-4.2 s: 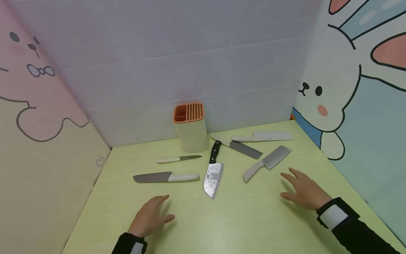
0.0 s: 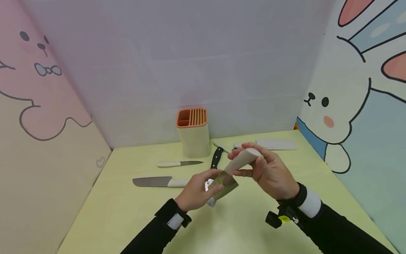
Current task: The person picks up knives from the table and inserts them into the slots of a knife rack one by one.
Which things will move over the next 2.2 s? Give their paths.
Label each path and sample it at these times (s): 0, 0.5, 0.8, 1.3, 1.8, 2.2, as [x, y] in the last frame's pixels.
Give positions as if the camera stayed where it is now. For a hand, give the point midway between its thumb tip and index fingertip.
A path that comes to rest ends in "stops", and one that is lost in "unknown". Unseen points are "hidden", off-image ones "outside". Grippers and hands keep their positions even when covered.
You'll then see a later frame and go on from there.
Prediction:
white-handled cleaver: [228, 175] [229, 173] [229, 173] [219, 181] [205, 174] [188, 161]
left hand: [223, 180] [219, 190] [222, 187] [223, 179] [208, 170] [191, 159]
right hand: [248, 151] [240, 147] [235, 149] [224, 145] [213, 135] [199, 129]

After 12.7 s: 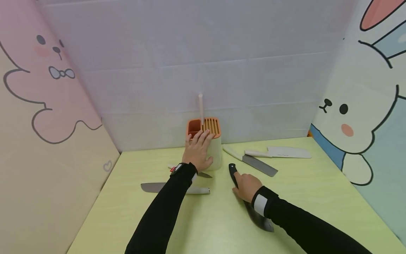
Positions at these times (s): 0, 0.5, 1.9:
black-handled cleaver: [247, 202] [247, 203] [238, 113]
left hand: [212, 145] [211, 145] [207, 135]
right hand: [234, 184] [237, 184] [239, 103]

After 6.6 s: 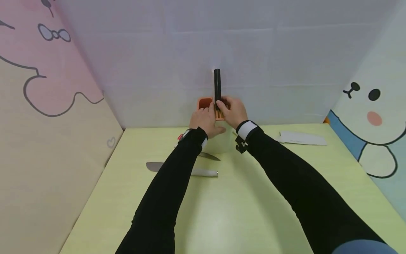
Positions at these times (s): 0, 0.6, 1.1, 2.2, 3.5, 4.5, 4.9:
small white-handled paring knife: [202, 154] [202, 154] [202, 154] [197, 152] [197, 153] [224, 161] [230, 161]
left hand: [218, 116] [218, 115] [183, 122] [189, 151] [188, 153] [223, 161] [226, 163]
right hand: [217, 100] [221, 98] [250, 127] [244, 180] [244, 180] [224, 161] [228, 163]

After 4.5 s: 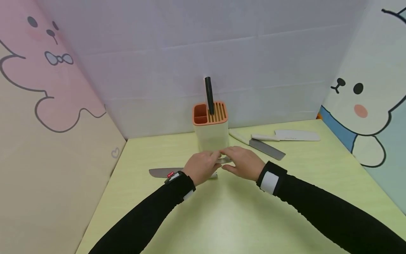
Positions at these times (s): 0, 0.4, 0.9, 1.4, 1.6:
small white-handled paring knife: [219, 161] [224, 161] [225, 157] [235, 132] [236, 119]
left hand: [219, 162] [222, 163] [222, 155] [202, 128] [201, 122]
right hand: [220, 161] [224, 163] [226, 159] [233, 135] [232, 121]

